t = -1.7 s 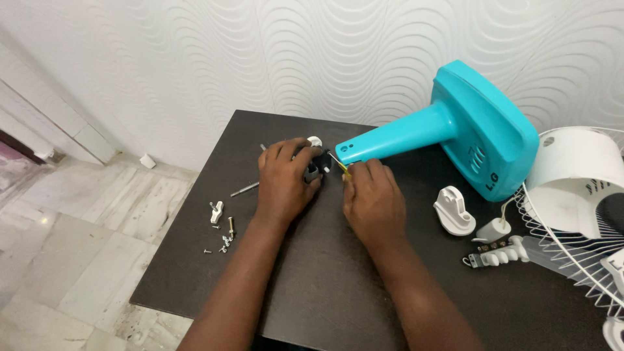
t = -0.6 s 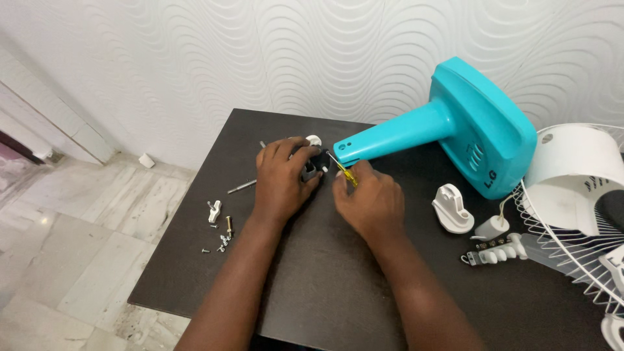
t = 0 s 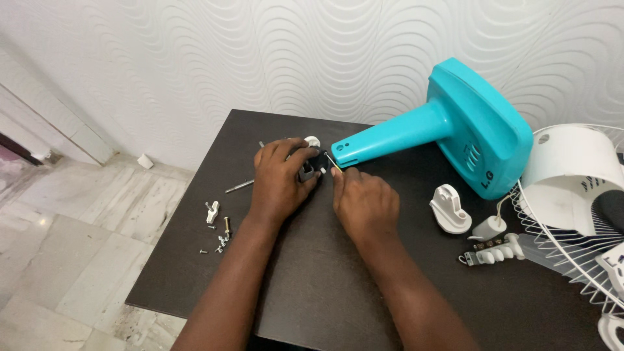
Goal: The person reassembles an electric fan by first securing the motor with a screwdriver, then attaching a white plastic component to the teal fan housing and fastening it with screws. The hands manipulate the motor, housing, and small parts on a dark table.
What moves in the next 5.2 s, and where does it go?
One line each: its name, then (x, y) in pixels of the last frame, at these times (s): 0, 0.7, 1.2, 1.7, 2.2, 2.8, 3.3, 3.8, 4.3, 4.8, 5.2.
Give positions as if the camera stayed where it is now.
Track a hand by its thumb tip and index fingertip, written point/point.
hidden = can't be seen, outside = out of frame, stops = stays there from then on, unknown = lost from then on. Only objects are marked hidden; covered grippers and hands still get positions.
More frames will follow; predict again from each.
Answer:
gray metal fan motor: (301, 168) (301, 168) (301, 168) (301, 168) (306, 173) (308, 178) (306, 176) (305, 176) (294, 165) (266, 145) (265, 145)
yellow screwdriver: (337, 168) (343, 172) (336, 167) (339, 167) (346, 171) (349, 169) (350, 168) (351, 169) (355, 168) (360, 165) (351, 173)
left hand: (316, 177)/(314, 153) (316, 176)/(313, 153) (316, 177)/(315, 154) (318, 176)/(313, 153) (323, 186)/(317, 150) (327, 193)/(322, 156) (324, 197)/(314, 149) (317, 193)/(315, 151) (302, 183)/(297, 140) (297, 155)/(264, 120) (292, 157)/(274, 126)
right hand: (335, 171)/(349, 186) (338, 177)/(353, 176) (334, 170)/(348, 182) (344, 167)/(351, 196) (330, 181)/(336, 164) (333, 183)/(340, 170) (334, 183)/(342, 175) (338, 181)/(340, 175) (344, 172)/(344, 173) (349, 169)/(351, 171) (345, 177)/(351, 171)

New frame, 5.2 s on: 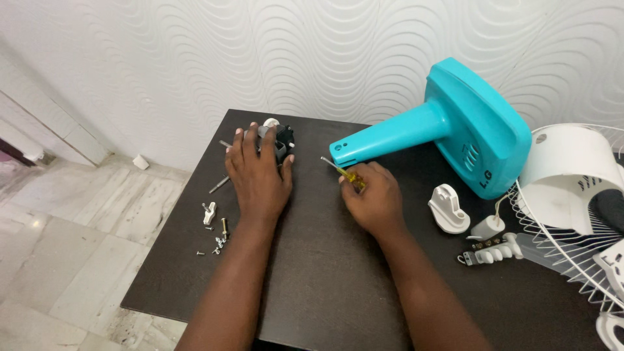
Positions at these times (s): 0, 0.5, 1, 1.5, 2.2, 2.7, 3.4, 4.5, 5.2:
yellow screwdriver: (347, 175) (344, 185) (344, 189) (353, 194) (353, 194) (353, 194) (353, 194) (353, 194) hidden
teal fan base housing: (456, 124) (456, 124) (456, 124) (458, 125) (453, 130) (454, 134) (438, 130) (421, 143) (400, 161)
left hand: (289, 159)/(270, 128) (312, 177)/(326, 156) (312, 166)/(314, 145) (349, 163)/(332, 138) (344, 167)/(328, 145) (341, 171)/(328, 148) (332, 162)/(322, 133) (324, 134)/(333, 124) (282, 150)/(331, 124)
right hand: (341, 179)/(348, 173) (344, 195)/(345, 182) (341, 193)/(343, 183) (364, 169)/(368, 167) (382, 158)/(394, 156) (388, 150)/(410, 141) (399, 142)/(412, 132) (374, 154)/(376, 146) (381, 159)/(386, 146)

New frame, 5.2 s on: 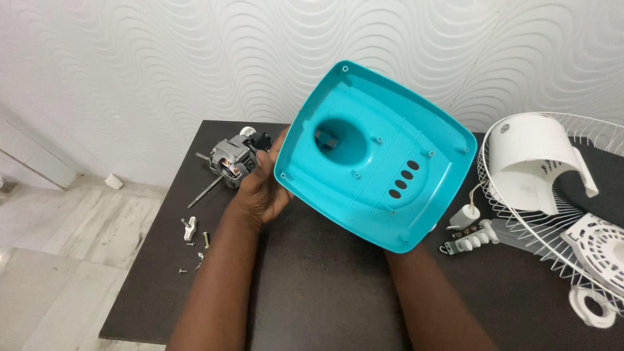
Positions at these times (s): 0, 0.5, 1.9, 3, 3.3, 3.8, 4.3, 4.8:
yellow screwdriver: hidden hidden hidden hidden hidden (423, 195) (413, 176) (340, 198)
teal fan base housing: (375, 156) (386, 154) (345, 171) (336, 165) (336, 165) (335, 165) (334, 147) (338, 148)
left hand: (257, 154)/(305, 125) (260, 147)/(315, 138) (293, 156)/(290, 147) (293, 149)/(285, 142) (292, 150)/(283, 141) (292, 151)/(282, 145) (288, 150)/(281, 148) (295, 158)/(284, 143)
right hand: (358, 156)/(361, 143) (384, 145)/(375, 139) (400, 158)/(379, 153) (418, 166)/(391, 175) (420, 168)/(394, 186) (413, 168)/(408, 165) (403, 173)/(413, 170) (338, 198)/(344, 189)

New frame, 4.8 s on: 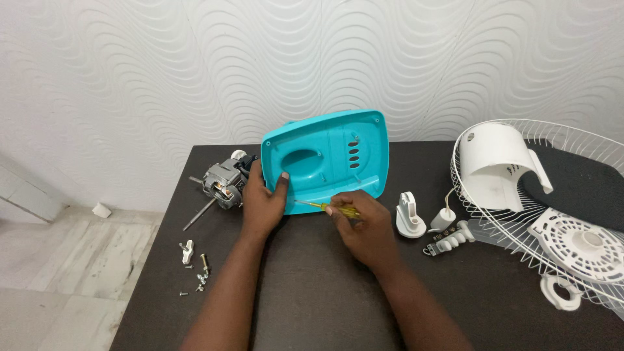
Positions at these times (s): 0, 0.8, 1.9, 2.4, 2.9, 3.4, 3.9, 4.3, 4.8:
yellow screwdriver: (331, 209) (323, 227) stops
white cylindrical capacitor with wires: (443, 220) (443, 220) (443, 220) (443, 220) (414, 217) (384, 214) (352, 211) (343, 203) (321, 201)
left hand: (285, 174)/(274, 161) (284, 179)/(278, 161) (284, 181)/(280, 160) (285, 175)/(276, 161) (288, 174)/(278, 159) (287, 174)/(278, 158) (290, 169)/(277, 160) (287, 169)/(275, 161) (285, 170)/(261, 144)
right hand: (329, 209)/(334, 201) (341, 199)/(348, 206) (318, 222)/(319, 204) (346, 198)/(351, 195) (437, 196)/(436, 179) (439, 189)/(432, 171) (359, 194)/(349, 181) (352, 190)/(342, 179) (326, 202)/(327, 190)

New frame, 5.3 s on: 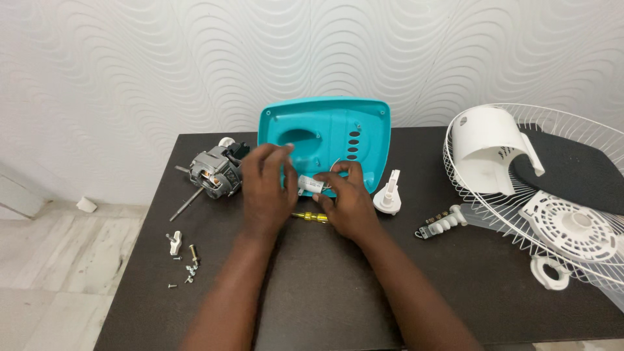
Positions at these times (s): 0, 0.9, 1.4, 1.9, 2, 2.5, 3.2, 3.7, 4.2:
white cylindrical capacitor with wires: (311, 184) (324, 180) stops
left hand: (288, 163)/(288, 144) (317, 174)/(313, 161) (313, 172)/(313, 162) (310, 167)/(313, 160) (308, 167)/(313, 160) (307, 168)/(310, 159) (310, 167)/(312, 160) (311, 168)/(314, 161) (318, 178)/(314, 161)
right hand: (315, 199)/(318, 177) (318, 189)/(321, 173) (317, 185)/(319, 170) (319, 184)/(320, 168) (319, 182)/(321, 167) (317, 186)/(319, 170) (319, 186)/(322, 170) (321, 185)/(326, 169) (325, 183)/(326, 168)

